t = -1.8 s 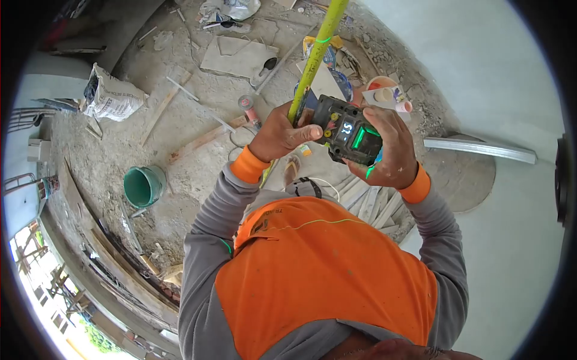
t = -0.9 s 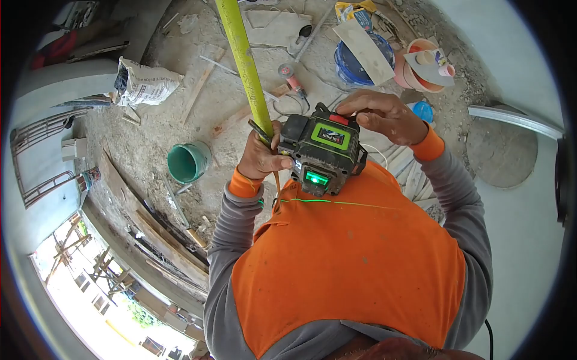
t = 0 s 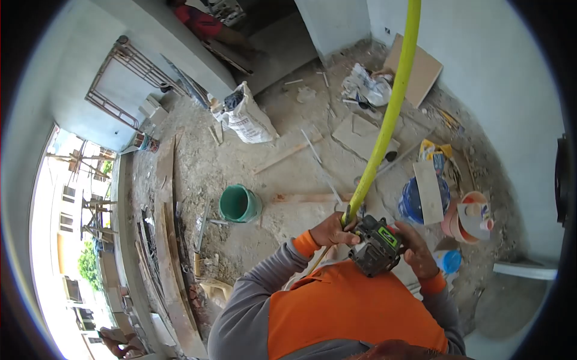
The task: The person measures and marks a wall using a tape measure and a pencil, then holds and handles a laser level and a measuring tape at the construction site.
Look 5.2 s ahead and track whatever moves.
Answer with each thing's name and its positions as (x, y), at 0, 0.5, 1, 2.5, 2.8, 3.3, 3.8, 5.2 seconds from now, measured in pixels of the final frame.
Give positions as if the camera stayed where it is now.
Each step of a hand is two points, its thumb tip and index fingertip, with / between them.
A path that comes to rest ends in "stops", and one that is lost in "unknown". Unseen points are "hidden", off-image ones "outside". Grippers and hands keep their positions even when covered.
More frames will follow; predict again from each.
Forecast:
black and green laser level: (376, 247) (366, 242) (350, 241) (288, 242) (312, 240) (350, 236) (350, 231) (343, 230)
yellow measuring tape: (388, 130) (363, 152) (331, 153) (253, 194) (282, 186) (330, 177) (327, 173) (313, 173)
dark pencil: (347, 216) (340, 211) (319, 219) hidden hidden (329, 216) (329, 212) (319, 217)
left hand: (360, 242)/(344, 230) (354, 231)/(355, 226) (336, 233)/(339, 229) (268, 238)/(277, 234) (292, 235)/(301, 230) (341, 229)/(340, 226) (341, 224)/(338, 223) (333, 226)/(332, 224)
right hand: (408, 253)/(398, 223) (395, 237)/(385, 218) (377, 229)/(365, 219) (368, 247)/(379, 234) (412, 261)/(421, 256) (425, 203)/(440, 195) (420, 189)/(429, 179) (410, 179)/(410, 172)

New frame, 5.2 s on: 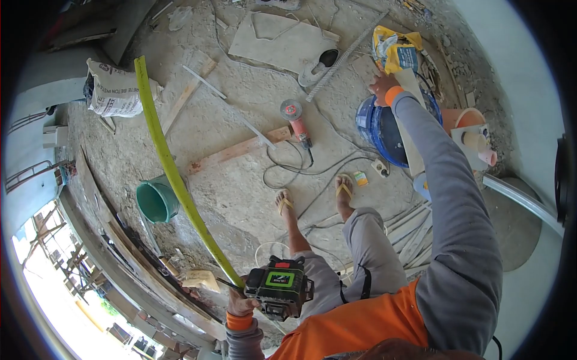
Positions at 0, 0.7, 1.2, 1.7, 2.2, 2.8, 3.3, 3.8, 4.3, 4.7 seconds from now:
black and green laser level: (279, 288) (287, 283) (292, 282) (296, 278) (304, 277) (312, 275) (305, 290) (307, 294) (298, 305) (275, 325)
yellow measuring tape: (181, 193) (192, 184) (198, 180) (204, 176) (215, 171) (222, 161) (196, 185) (215, 189) (204, 213) (159, 255)
dark pencil: (229, 284) (237, 280) (240, 278) (245, 275) (252, 272) (259, 270) (248, 291) (247, 291) (234, 300) (213, 323)
left hand: (259, 303)/(258, 274) (267, 298)/(266, 269) (271, 297)/(271, 268) (276, 294)/(274, 263) (285, 293)/(284, 260) (293, 293)/(290, 264) (285, 312)/(278, 273) (282, 312)/(277, 283) (273, 317)/(260, 307) (249, 336)/(241, 327)
right hand: (378, 104)/(374, 89) (382, 84)/(378, 74) (384, 87)/(387, 73) (388, 83)/(390, 70) (397, 79)/(401, 70) (403, 80)/(407, 71) (430, 173)/(430, 154) (425, 175)/(421, 156) (427, 172)/(423, 157) (433, 150)/(435, 140)

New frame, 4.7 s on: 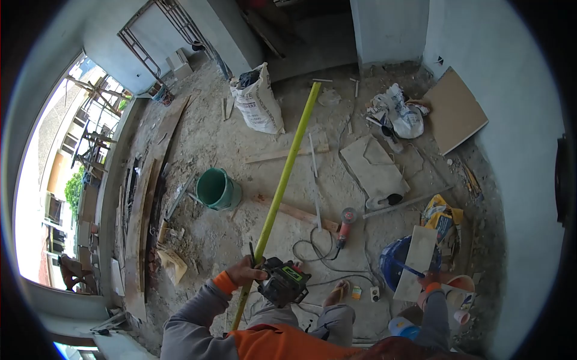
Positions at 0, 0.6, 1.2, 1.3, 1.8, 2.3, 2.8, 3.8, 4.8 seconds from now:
black and green laser level: (283, 283) (222, 277) (177, 226) (172, 217) (170, 179) (210, 106) (233, 48) (259, 11) outside
yellow measuring tape: (277, 200) (190, 228) (155, 200) (153, 187) (160, 148) (208, 85) (230, 35) (256, 5) outside
dark pencil: (252, 254) (185, 254) (154, 209) (151, 199) (157, 162) (202, 96) (225, 43) (252, 10) hidden
dark blue paint bucket: (410, 265) (403, 279) (382, 301) (375, 300) (334, 261) (325, 149) (316, 67) outside outside
beige rectangular tile: (416, 263) (410, 281) (389, 306) (380, 306) (339, 262) (328, 152) (323, 74) (298, 10) outside
left hand: (265, 276)/(259, 272) (199, 269)/(208, 264) (162, 217)/(170, 215) (158, 208)/(166, 206) (162, 171)/(164, 171) (204, 101)/(207, 104) (228, 45)/(230, 47) (255, 10)/(255, 12) outside
right hand: (418, 279)/(423, 276) (417, 290)/(425, 284) (407, 310)/(408, 308) (407, 309)/(406, 309) (379, 261)/(376, 273) (352, 135)/(352, 144) (335, 52)/(338, 60) outside outside

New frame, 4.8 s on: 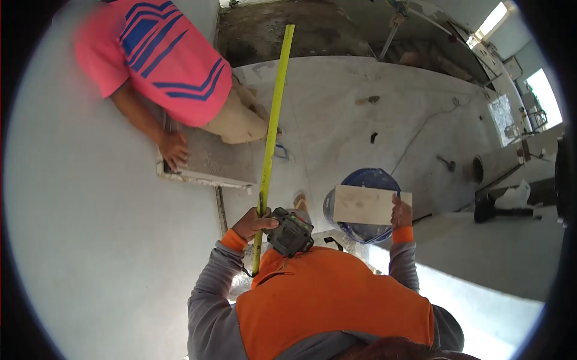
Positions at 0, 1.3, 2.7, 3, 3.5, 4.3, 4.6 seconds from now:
black and green laser level: (289, 233) (324, 31) outside outside outside outside outside
yellow measuring tape: (269, 153) (294, 7) outside outside outside outside outside
dark blue paint bucket: (365, 205) (401, 92) outside outside outside outside outside
beige rectangular tile: (371, 206) (399, 7) outside outside outside outside outside
left hand: (276, 220)/(261, 222) (312, 23)/(309, 27) outside outside outside outside outside
right hand: (396, 193)/(397, 204) (421, 70)/(422, 76) outside outside outside outside outside

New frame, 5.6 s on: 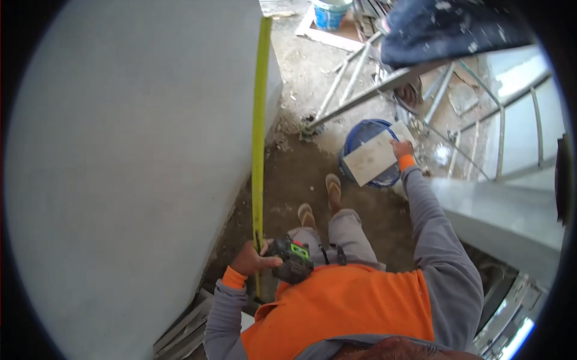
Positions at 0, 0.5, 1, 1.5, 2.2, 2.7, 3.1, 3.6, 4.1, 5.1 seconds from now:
black and green laser level: (291, 259) (319, 183) (317, 122) (329, 31) outside outside outside outside outside outside
yellow measuring tape: (258, 162) (287, 103) (290, 59) outside outside outside outside outside outside outside
dark pencil: (258, 241) (286, 169) (283, 105) (292, 5) hidden hidden outside outside outside outside
dark blue paint bucket: (372, 154) (377, 114) (373, 107) stops
beige rectangular tile: (379, 153) (377, 121) stops
left hand: (279, 263)/(259, 255) (310, 187)/(287, 182) (308, 124)/(286, 119) (317, 16)/(304, 26) outside outside outside outside outside outside
right hand: (388, 143)/(397, 144) (379, 108)/(385, 110) (382, 123)/(390, 116) (399, 166)/(409, 161) (444, 77)/(443, 80) unknown

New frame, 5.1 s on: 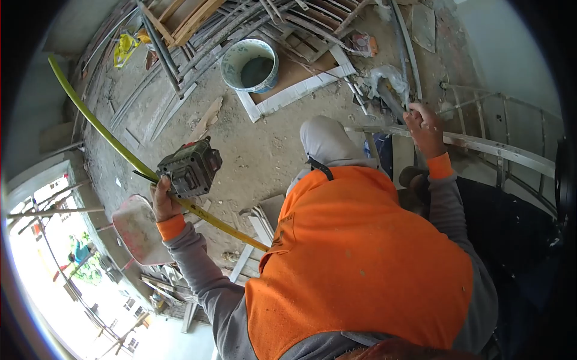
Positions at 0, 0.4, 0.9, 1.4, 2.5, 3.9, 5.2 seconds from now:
black and green laser level: (190, 169) (217, 104) (242, 46) (288, 29) (322, 31) (304, 27) (325, 22)
yellow measuring tape: (140, 166) (166, 50) outside outside outside outside outside
dark pencil: (145, 176) (175, 88) (218, 18) outside (320, 4) outside outside
dark blue paint bucket: (382, 153) (382, 153) (382, 153) (391, 150) (386, 156) (384, 129) (379, 133)
beige rectangular tile: (403, 158) (403, 158) (403, 158) (401, 162) (395, 170) (392, 135) (381, 144)
left hand: (164, 178)/(172, 164) (192, 102)/(202, 92) (227, 33)/(231, 35) (279, 16)/(277, 18) (321, 14)/(319, 15) (296, 14)/(298, 13) (318, 12)/(320, 10)
right hand: (407, 114)/(412, 105) (372, 112)/(378, 108) (372, 96)/(380, 102) (415, 132)/(420, 142) (418, 137)/(422, 145) (379, 84)/(384, 86) (416, 111)/(422, 117)

